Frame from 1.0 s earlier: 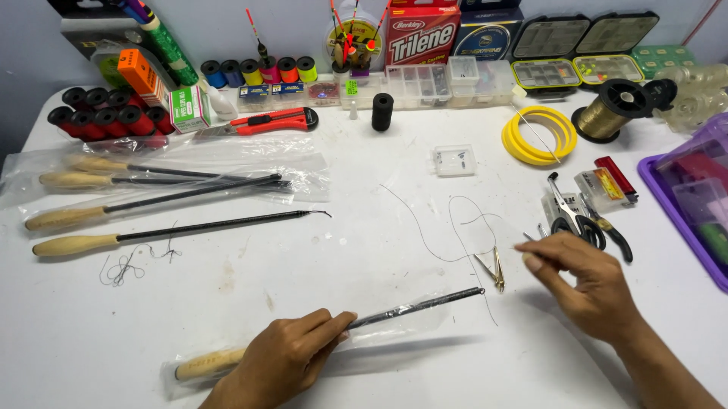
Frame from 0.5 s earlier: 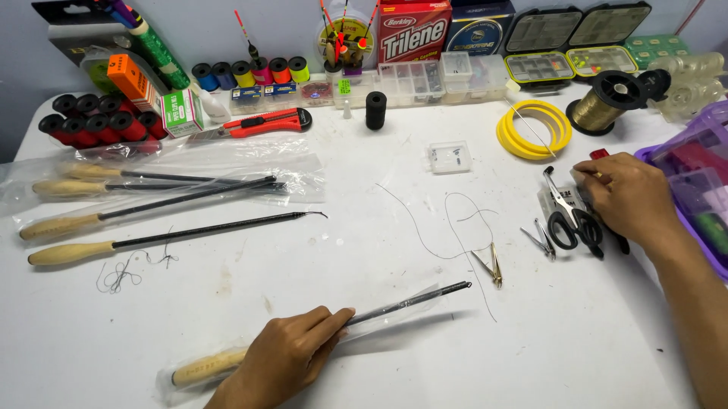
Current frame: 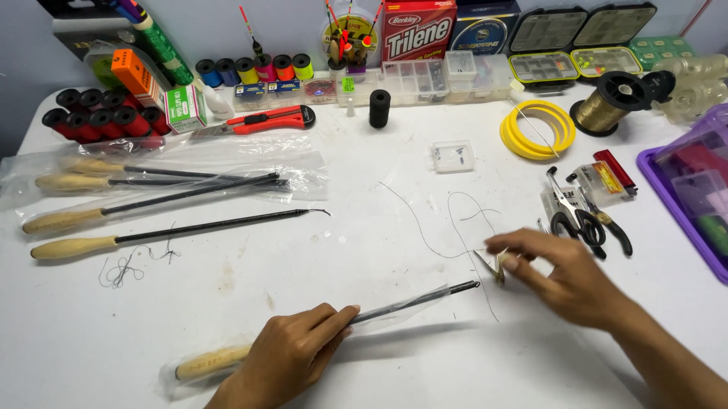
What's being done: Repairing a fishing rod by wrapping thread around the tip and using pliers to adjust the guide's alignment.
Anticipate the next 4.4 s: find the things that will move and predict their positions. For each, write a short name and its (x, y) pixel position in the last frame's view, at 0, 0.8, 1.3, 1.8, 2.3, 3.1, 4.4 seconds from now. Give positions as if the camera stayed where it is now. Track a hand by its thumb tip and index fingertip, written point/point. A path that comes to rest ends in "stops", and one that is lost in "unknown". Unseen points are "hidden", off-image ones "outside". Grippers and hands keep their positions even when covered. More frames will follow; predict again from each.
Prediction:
black fishing rod with wooden handle: (328, 327) (387, 299) (435, 276) (480, 255) (525, 227) (531, 223) (416, 322)
clear plastic rod sleeve: (316, 334) (373, 312) (404, 296) (377, 297) (223, 257) (196, 152) (170, 159)
left hand: (344, 328)/(354, 309) (316, 343)/(310, 320) (309, 342)/(310, 323) (249, 308)/(252, 322) (61, 257)/(72, 260) (103, 154)/(92, 149) (427, 276)/(424, 270)
right hand: (505, 260)/(489, 245) (524, 250)/(503, 245) (586, 214)/(567, 220) (639, 195)/(616, 202) (692, 180)/(671, 189) (704, 175)/(682, 186) (540, 219)/(525, 230)

